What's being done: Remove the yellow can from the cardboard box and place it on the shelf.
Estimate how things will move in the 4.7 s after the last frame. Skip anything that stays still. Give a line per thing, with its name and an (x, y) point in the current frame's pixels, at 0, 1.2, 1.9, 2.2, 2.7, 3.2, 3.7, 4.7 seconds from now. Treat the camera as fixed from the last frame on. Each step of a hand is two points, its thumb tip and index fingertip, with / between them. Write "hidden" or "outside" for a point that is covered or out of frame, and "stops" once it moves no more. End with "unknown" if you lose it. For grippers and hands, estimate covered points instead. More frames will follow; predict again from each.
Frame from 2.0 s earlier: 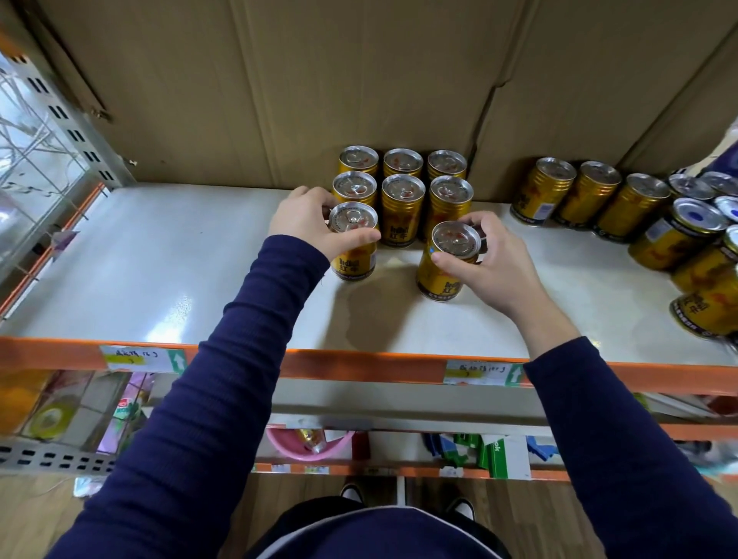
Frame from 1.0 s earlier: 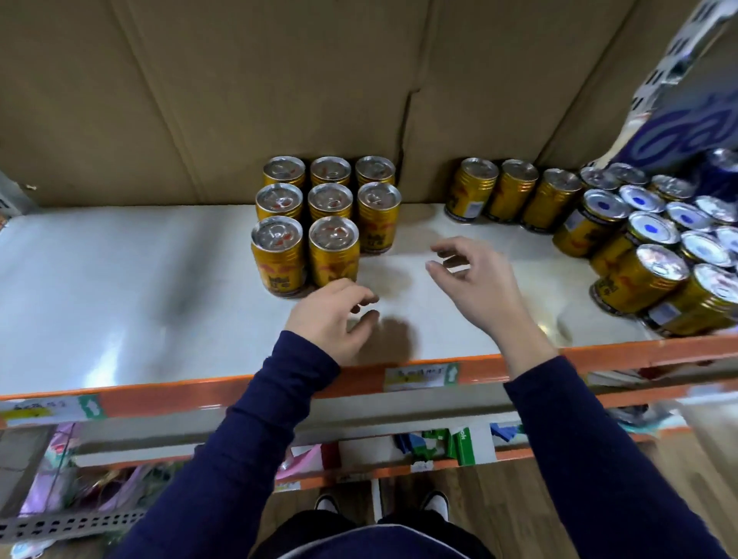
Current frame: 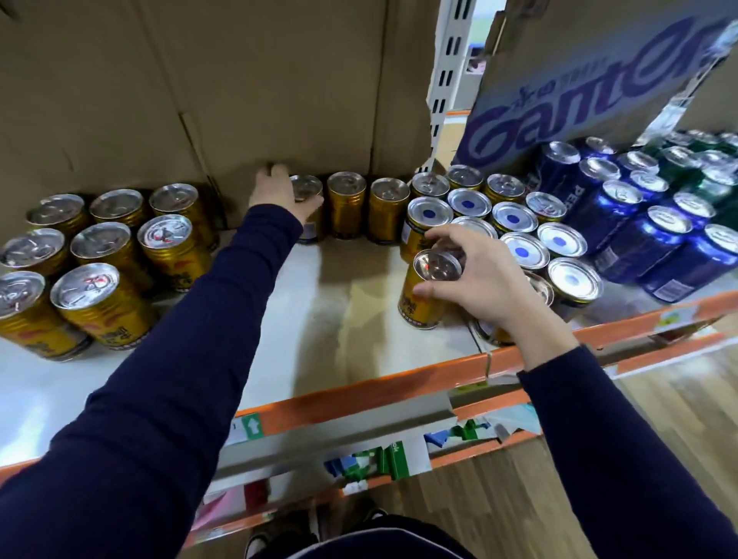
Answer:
yellow drink can: (429, 287) (264, 301) (153, 296) (160, 287) stops
yellow drink can: (306, 207) (167, 349) (48, 389) (124, 333) (224, 198) (228, 199) stops
yellow drink can: (346, 205) (346, 205) (346, 205) (346, 205) (346, 205) (346, 205) (345, 207) (265, 279)
yellow drink can: (387, 210) (387, 210) (387, 210) (387, 210) (387, 210) (387, 210) (385, 208) (337, 276)
left hand: (320, 199)/(283, 178) (193, 342)/(150, 308) (71, 394)/(48, 342) (133, 332)/(130, 297) (246, 198)/(201, 182) (289, 194)/(272, 182) (352, 196)/(332, 191) (277, 280)/(250, 240)
right hand: (411, 292)/(423, 236) (250, 302)/(274, 259) (159, 310)/(189, 263) (302, 302)/(311, 284) (330, 305)/(338, 285) (365, 241)/(368, 225) (380, 208)/(391, 177) (331, 277)/(337, 229)

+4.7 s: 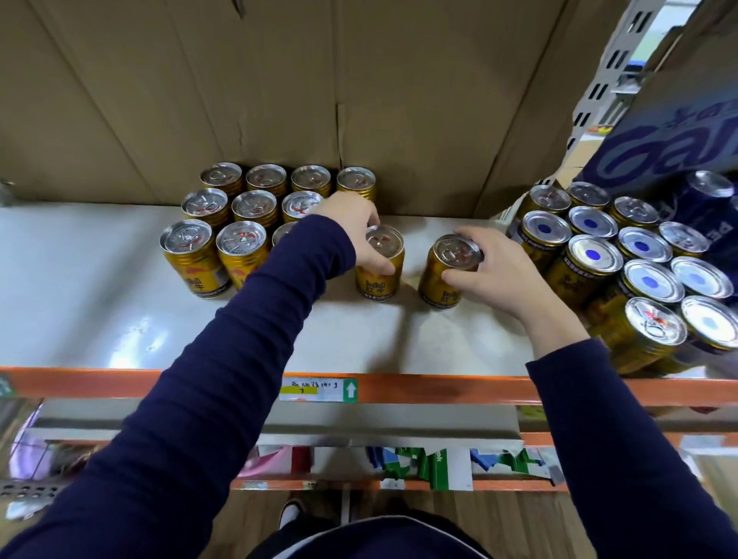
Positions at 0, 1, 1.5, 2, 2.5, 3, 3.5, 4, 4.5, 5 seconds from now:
yellow drink can: (379, 262) (352, 212) stops
yellow drink can: (447, 271) (390, 284) (347, 259) (350, 252) stops
yellow drink can: (539, 239) (539, 239) (539, 239) (539, 239) (535, 244) (449, 276) (430, 284) (393, 313) (212, 317) (185, 299)
yellow drink can: (638, 335) (638, 335) (638, 335) (610, 332) (601, 331) (516, 292) (509, 289) (457, 301) (313, 312) (305, 312)
left hand: (394, 264)/(371, 225) (318, 332)/(312, 323) (312, 338)/(308, 326) (497, 298)/(494, 277) (550, 254)/(530, 217) (469, 303)/(438, 251) (442, 306)/(430, 241) (411, 332)/(389, 273) (220, 343)/(212, 278) (181, 317)/(167, 256)
right hand: (442, 271)/(453, 227) (368, 279)/(396, 249) (358, 260)/(384, 238) (603, 307)/(626, 294) (607, 344)/(649, 296) (515, 302)/(539, 246) (502, 302)/(524, 251) (442, 311)/(454, 265) (268, 327)/(287, 278) (254, 325)/(283, 277)

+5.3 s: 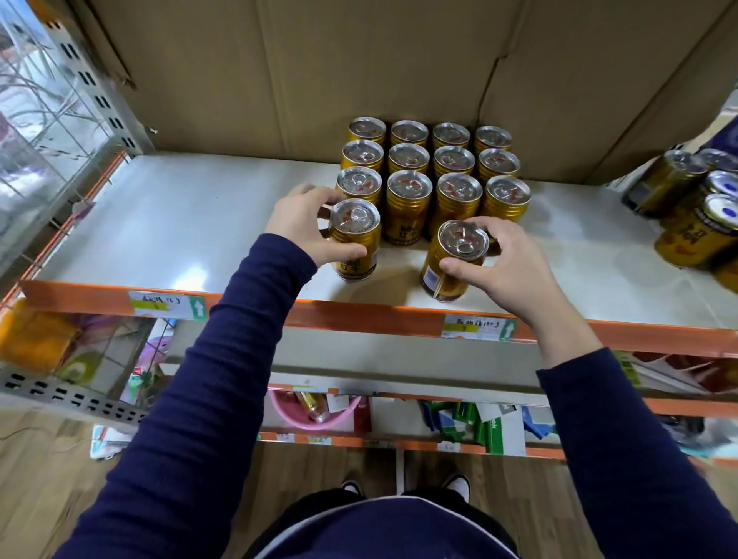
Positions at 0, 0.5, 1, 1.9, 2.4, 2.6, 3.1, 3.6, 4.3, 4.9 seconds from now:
yellow drink can: (454, 259) (440, 261) (407, 244) (406, 242) (404, 236) stops
yellow drink can: (698, 229) (698, 229) (698, 229) (698, 229) (698, 229) (698, 229) (698, 229) (645, 222) (569, 247) (464, 251)
yellow drink can: outside outside outside outside outside outside outside outside (674, 268) (563, 252)
left hand: (366, 251)/(343, 201) (346, 261)/(332, 222) (309, 262)/(306, 264) (309, 262)/(306, 264) (421, 199)/(411, 187) (533, 197)/(523, 187) (716, 239)/(695, 202) (685, 251)/(670, 198) (603, 237)/(560, 214) (510, 265)/(485, 200)
right hand: (442, 260)/(459, 221) (424, 258)/(444, 227) (387, 235)/(420, 196) (394, 242)/(419, 213) (505, 242)/(510, 219) (616, 246)/(620, 227) outside outside (663, 272)/(672, 233) (559, 260)/(564, 213)

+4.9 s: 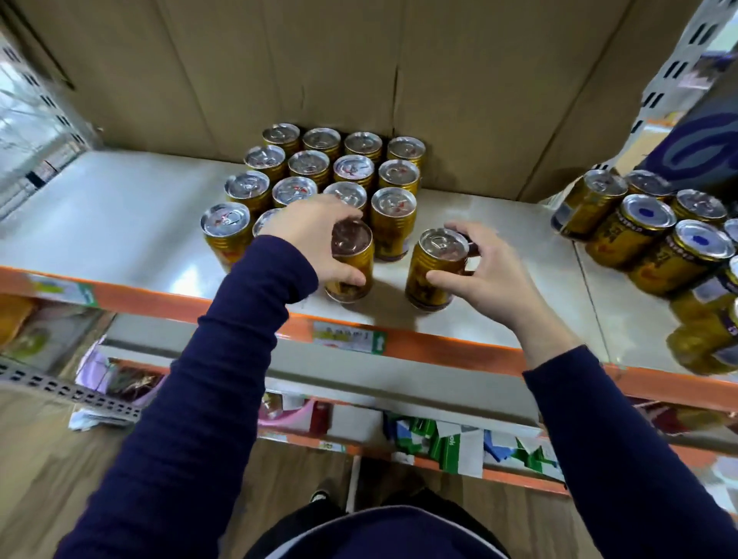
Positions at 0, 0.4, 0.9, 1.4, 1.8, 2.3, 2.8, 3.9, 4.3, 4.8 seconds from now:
yellow drink can: (436, 269) (417, 275) (394, 273) (388, 259) stops
yellow drink can: (588, 203) (588, 203) (588, 203) (588, 203) (588, 203) (588, 203) (589, 200) (487, 221) (490, 223) (471, 233)
yellow drink can: (630, 231) (630, 231) (630, 231) (630, 231) (630, 231) (627, 229) (615, 255) (540, 248) (542, 248) (550, 239)
left hand: (367, 277)/(357, 211) (344, 271)/(339, 209) (317, 256)/(301, 200) (297, 256)/(281, 205) (354, 242)/(355, 207) (548, 236)/(544, 214) (578, 222)/(557, 186) (516, 221)/(488, 188) (518, 227)/(505, 192) (473, 242)/(461, 209)
right hand: (425, 276)/(440, 228) (399, 275)/(434, 233) (386, 277)/(405, 239) (378, 278)/(413, 238) (426, 269)/(441, 243) (637, 237)/(656, 212) (616, 253)/(629, 214) (541, 272)/(564, 234) (538, 271)/(566, 233) (547, 253)/(577, 229)

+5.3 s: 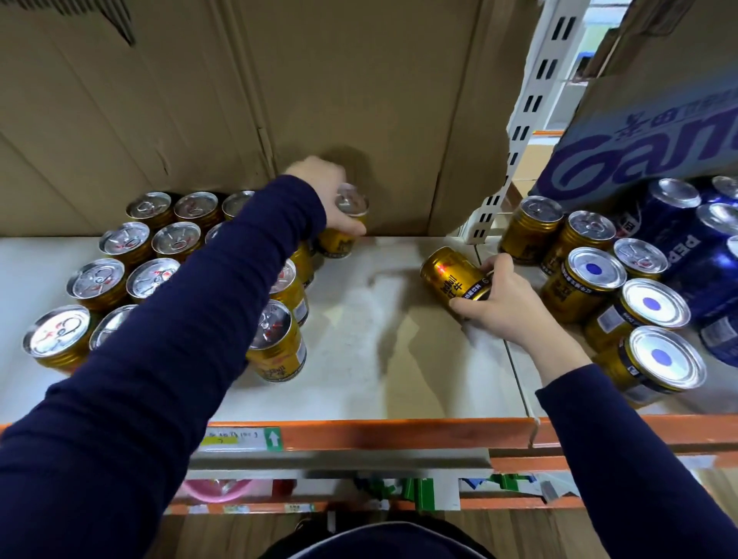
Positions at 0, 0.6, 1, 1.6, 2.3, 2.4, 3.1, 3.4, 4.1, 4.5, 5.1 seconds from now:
yellow drink can: (457, 280) (447, 279) (356, 256) (338, 262) (332, 254) (334, 245) stops
yellow drink can: (530, 228) (530, 228) (530, 228) (530, 228) (530, 228) (530, 228) (537, 229) (533, 235) (406, 292) (372, 294) (330, 295)
yellow drink can: (582, 282) (582, 282) (582, 282) (582, 282) (582, 282) (582, 282) (579, 283) (577, 284) (467, 297) (453, 304) (419, 310)
left hand: (367, 234)/(334, 202) (344, 228)/(319, 200) (272, 258)/(262, 239) (264, 267)/(255, 256) (265, 268)/(259, 251) (275, 268)/(270, 242) (546, 233)/(528, 204) (559, 223)/(528, 201) (426, 289)/(397, 256) (390, 300)/(355, 259) (340, 296)/(317, 246)
right hand: (450, 304)/(479, 267) (440, 301)/(462, 256) (345, 263)/(365, 220) (321, 276)/(345, 231) (326, 266)/(348, 222) (340, 263)/(360, 220) (584, 285)/(602, 264) (574, 287)/(588, 246) (475, 321)/(484, 275) (435, 310)/(437, 259) (405, 326)/(416, 271)

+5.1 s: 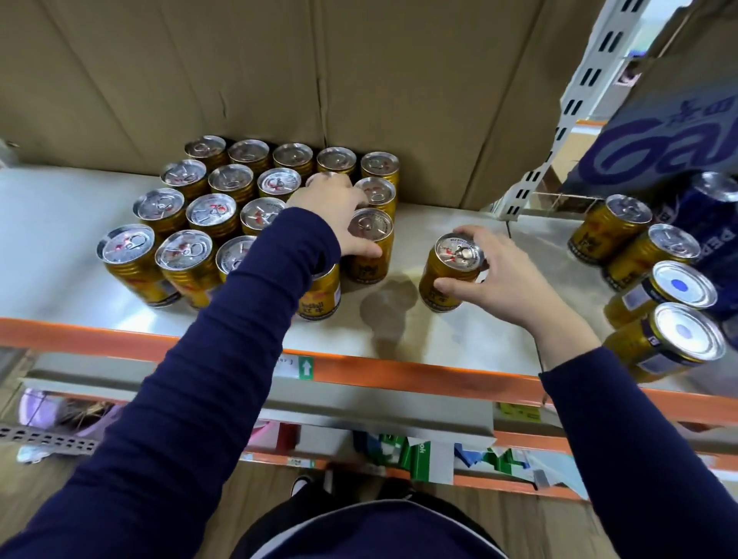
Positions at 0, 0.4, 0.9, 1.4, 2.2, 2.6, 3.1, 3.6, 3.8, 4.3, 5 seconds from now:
yellow drink can: (451, 271) (377, 281) (363, 288) stops
yellow drink can: (610, 227) (610, 227) (610, 227) (610, 227) (568, 235) (445, 202) (428, 184) (429, 171) (429, 171) (429, 171) hidden
yellow drink can: (652, 255) (652, 255) (652, 255) (659, 254) (647, 245) (513, 239) (498, 239) (471, 237) (428, 217) (418, 214) hidden
left hand: (381, 245)/(361, 199) (318, 224)/(313, 202) (331, 221)/(335, 195) (551, 237)/(549, 212) (576, 240)/(561, 206) (459, 206)/(437, 174) (440, 195)/(412, 163) (414, 198)/(392, 164) (382, 213)/(363, 181) (401, 221)/(396, 188) (665, 380)/(641, 321)
right hand: (437, 280)/(453, 232) (364, 301)/(380, 241) (359, 299)/(384, 255) (645, 242)/(655, 229) (620, 238)/(640, 215) (491, 229)/(516, 210) (487, 248)/(507, 205) (453, 236)/(473, 208) (416, 220)/(441, 187) (451, 243)/(466, 221) (717, 310)/(723, 284)

